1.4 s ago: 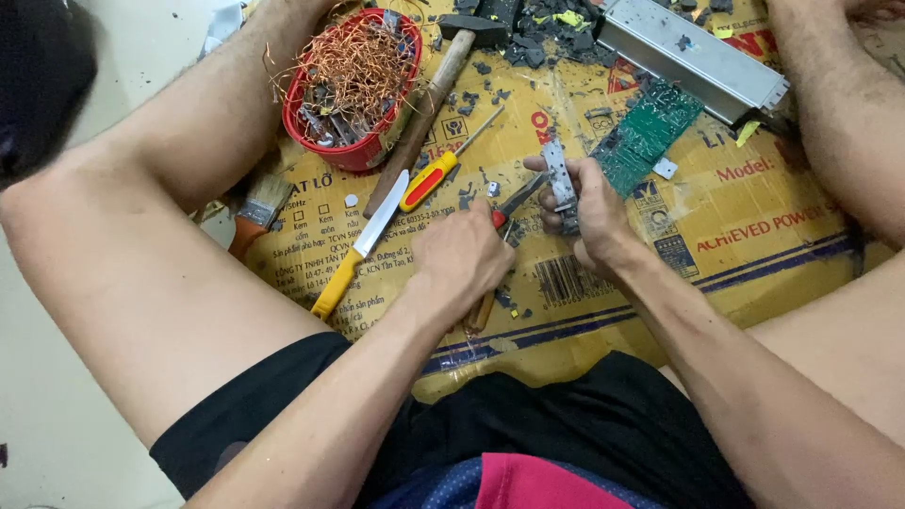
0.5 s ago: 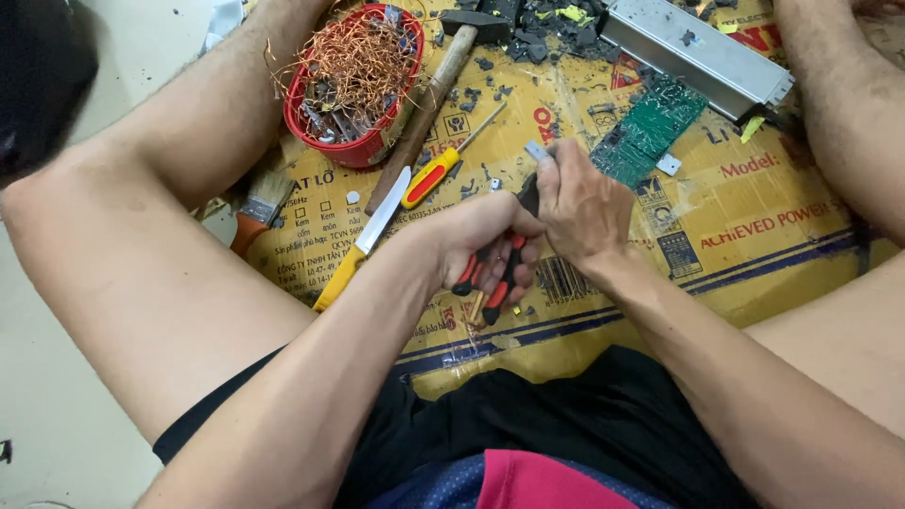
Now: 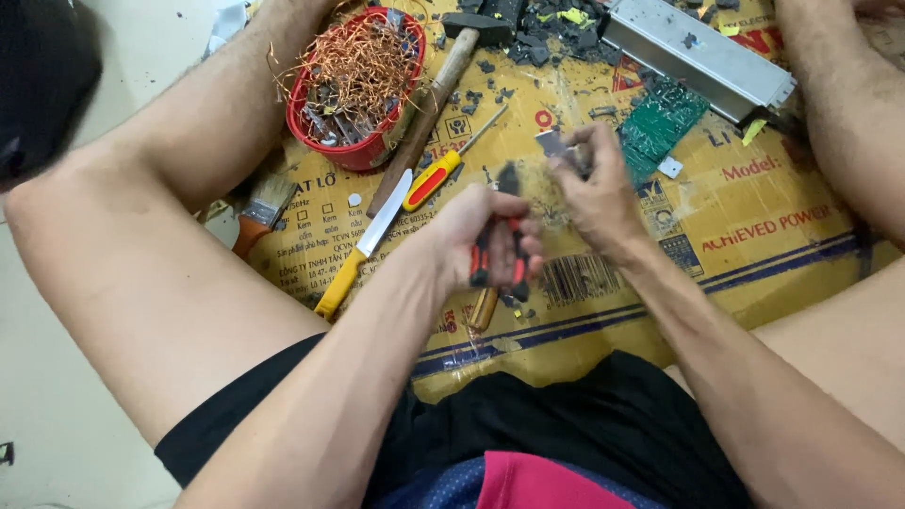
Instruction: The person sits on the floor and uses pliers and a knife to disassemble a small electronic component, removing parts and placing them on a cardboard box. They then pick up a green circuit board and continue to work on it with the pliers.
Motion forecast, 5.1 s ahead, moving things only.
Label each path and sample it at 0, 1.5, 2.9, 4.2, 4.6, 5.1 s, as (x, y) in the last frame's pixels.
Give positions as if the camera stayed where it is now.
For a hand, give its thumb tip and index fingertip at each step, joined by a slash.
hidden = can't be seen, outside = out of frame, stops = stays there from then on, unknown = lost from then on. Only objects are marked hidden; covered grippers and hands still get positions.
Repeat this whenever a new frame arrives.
red and black pliers: (502, 233) (468, 201) (452, 212) stops
small metal heat sink with components: (560, 154) (578, 159) (541, 189) (532, 220) (528, 222) (523, 227)
small screwdriver with brown handle: (486, 298) (486, 298) (486, 298) (493, 241) stops
left hand: (527, 202)/(525, 215) (464, 228)/(452, 205) (480, 234)/(473, 234) (512, 246)/(527, 239) (496, 258)/(514, 250) (504, 250)/(518, 248)
right hand: (556, 154)/(563, 140) (550, 155)/(556, 164) (532, 195)/(533, 205) (531, 236)/(538, 219) (524, 241)/(534, 223) (519, 248)/(530, 227)

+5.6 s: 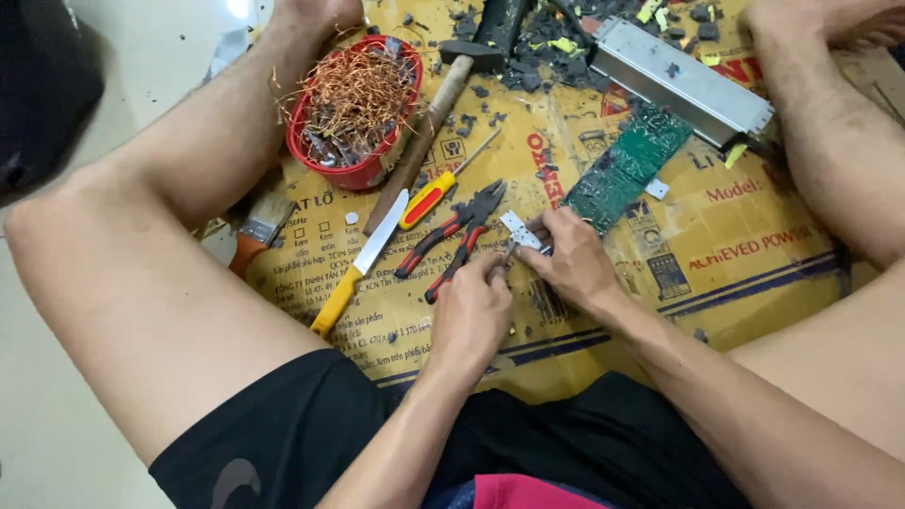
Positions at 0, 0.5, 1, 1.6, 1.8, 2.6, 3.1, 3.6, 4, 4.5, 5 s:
small metal heat sink with components: (525, 235) (523, 239) (528, 235) (531, 233) (529, 233) (529, 238) (519, 228) (508, 217) (511, 215) (514, 207) (518, 207)
small screwdriver with brown handle: (505, 260) (507, 256) (509, 259) (516, 254) (515, 256) (508, 256) (477, 244) (482, 249) hidden hidden hidden
left hand: (496, 274)/(507, 266) (504, 264)/(519, 258) (498, 273)/(513, 261) (506, 267)/(519, 262) (506, 271)/(520, 264) (502, 263)/(515, 253) (466, 263)/(480, 252) (470, 262)/(485, 255) (485, 250)/(494, 249) (499, 236)/(500, 245) (489, 252)/(505, 234)
right hand: (521, 253)/(530, 232) (519, 260)/(528, 235) (527, 250)/(532, 230) (525, 258)/(533, 231) (524, 257)/(532, 231) (525, 256)/(532, 237) (534, 211)/(533, 192) (509, 236)/(507, 208) (507, 242)/(509, 207) (513, 241)/(509, 211) (530, 214)/(523, 186)

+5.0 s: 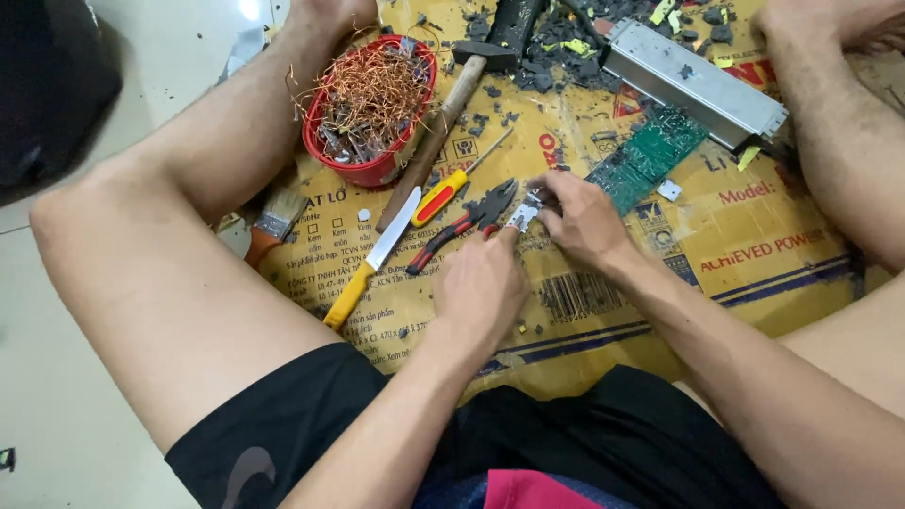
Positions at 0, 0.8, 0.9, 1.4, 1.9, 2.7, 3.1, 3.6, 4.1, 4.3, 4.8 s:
small metal heat sink with components: (527, 211) (524, 232) (523, 234) (516, 242) (522, 240) (547, 239) (522, 237) (523, 236) (526, 233) (525, 238) (531, 238)
left hand: (500, 255)/(515, 237) (502, 261)/(519, 256) (507, 263)/(524, 259) (507, 272)/(521, 265) (524, 265)/(534, 265) (531, 251)/(524, 249) (524, 257)/(526, 264) (523, 247)/(524, 256) (523, 271)/(522, 266) (533, 256)/(531, 267) (527, 279)/(524, 269)
right hand: (539, 218)/(533, 190) (538, 239)/(534, 224) (537, 241)/(536, 224) (536, 253)/(540, 237) (544, 252)/(546, 235) (539, 254)/(538, 246) (544, 251)/(545, 243) (541, 255)/(537, 243) (545, 247)/(545, 235) (544, 254)/(542, 243) (552, 251)/(552, 239)

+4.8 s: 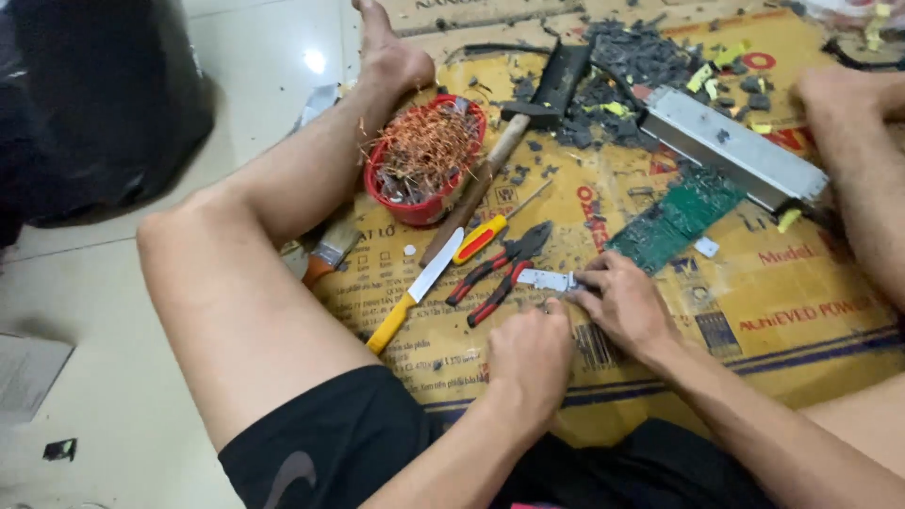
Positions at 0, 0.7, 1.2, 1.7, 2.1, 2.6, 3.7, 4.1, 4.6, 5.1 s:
small metal heat sink with components: (554, 281) (551, 278) (547, 280) (547, 282) (548, 282) (547, 276) (549, 280) (551, 263) (559, 292) (560, 286)
small screwdriver with brown handle: hidden hidden hidden hidden (548, 303) hidden hidden (525, 294) (495, 287) (524, 289)
left hand: (549, 321)/(546, 311) (541, 318)/(542, 295) (547, 321)/(548, 301) (542, 317)/(549, 308) (542, 307)/(547, 297) (540, 315)/(546, 295) (526, 333)/(540, 310) (515, 311)/(524, 302) (483, 298)/(487, 284) (516, 308)/(521, 288)
right hand: (574, 295)/(574, 283) (569, 293)/(570, 279) (563, 296)/(566, 282) (567, 299)/(566, 282) (570, 295)/(568, 281) (568, 293)/(567, 279) (567, 297)/(581, 285) (568, 289)/(570, 255) (550, 288)/(565, 300) (558, 299)/(577, 291)

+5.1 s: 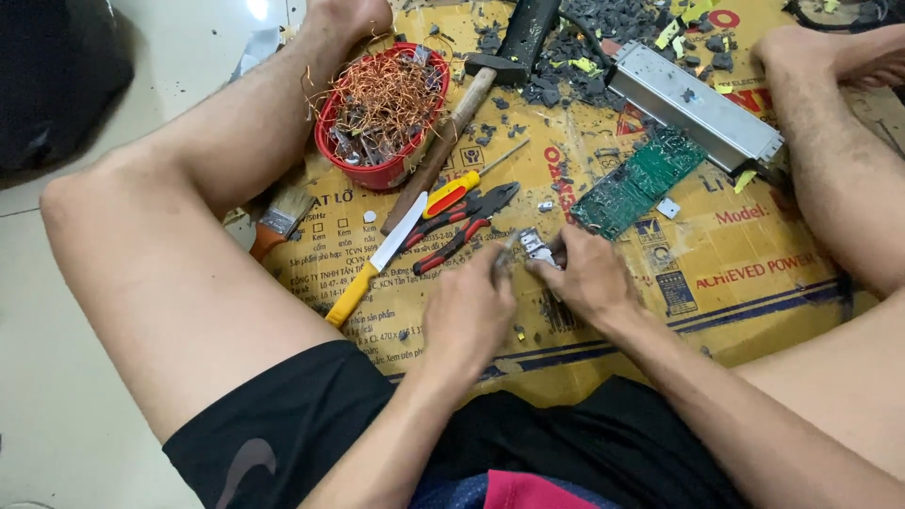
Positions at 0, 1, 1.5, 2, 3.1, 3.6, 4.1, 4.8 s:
small metal heat sink with components: (537, 250) (546, 243) (545, 245) (547, 246) (539, 248) (530, 245) (529, 247) (554, 236)
left hand: (496, 272)/(501, 251) (537, 274)/(541, 266) (537, 269)/(537, 269) (537, 270)/(539, 258) (500, 278)/(507, 265) (503, 281)/(502, 270) (511, 266)/(511, 269) (467, 241)/(453, 210)
right hand: (535, 263)/(554, 255) (552, 270)/(562, 262) (552, 271)/(561, 261) (553, 269)/(560, 258) (567, 254)/(553, 246) (526, 250)/(534, 235) (522, 256)/(534, 238) (548, 235)/(548, 229)

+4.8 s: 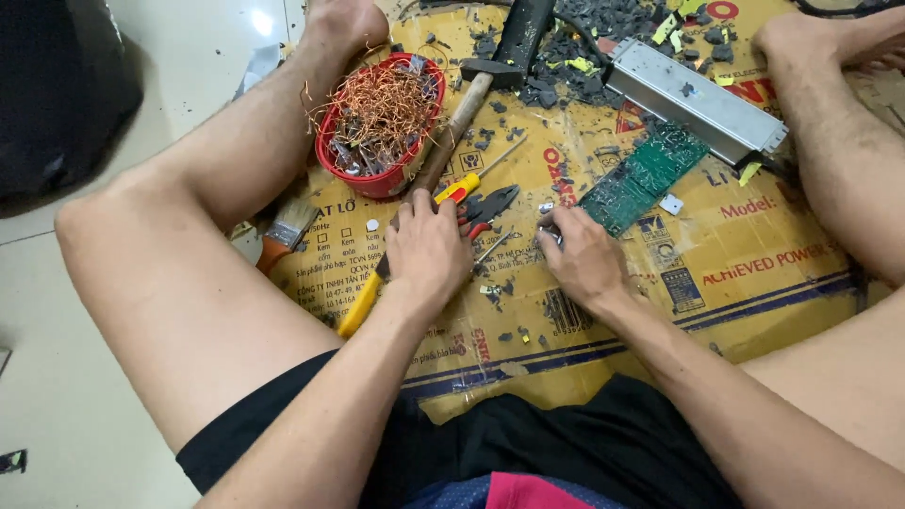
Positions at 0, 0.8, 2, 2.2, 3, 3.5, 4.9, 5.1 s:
red and black pliers: (467, 221) (481, 235) (515, 252) (518, 254) (520, 261) (510, 271) (510, 245) (514, 246)
small metal heat sink with components: (549, 235) (574, 213) (565, 218) (565, 219) (561, 226) (562, 240) (567, 222) (563, 222)
left hand: (462, 243)/(447, 213) (483, 239)/(464, 243) (514, 273)/(505, 268) (518, 276)/(511, 276) (513, 285)/(512, 277) (523, 290)/(514, 313) (509, 268)/(505, 269) (517, 272)/(511, 269)
right hand: (543, 233)/(543, 228) (561, 212)/(567, 214) (565, 204)/(558, 205) (566, 204)/(558, 208) (562, 210)/(553, 215) (562, 217)/(542, 229) (569, 196)/(560, 214) (567, 200)/(556, 215)

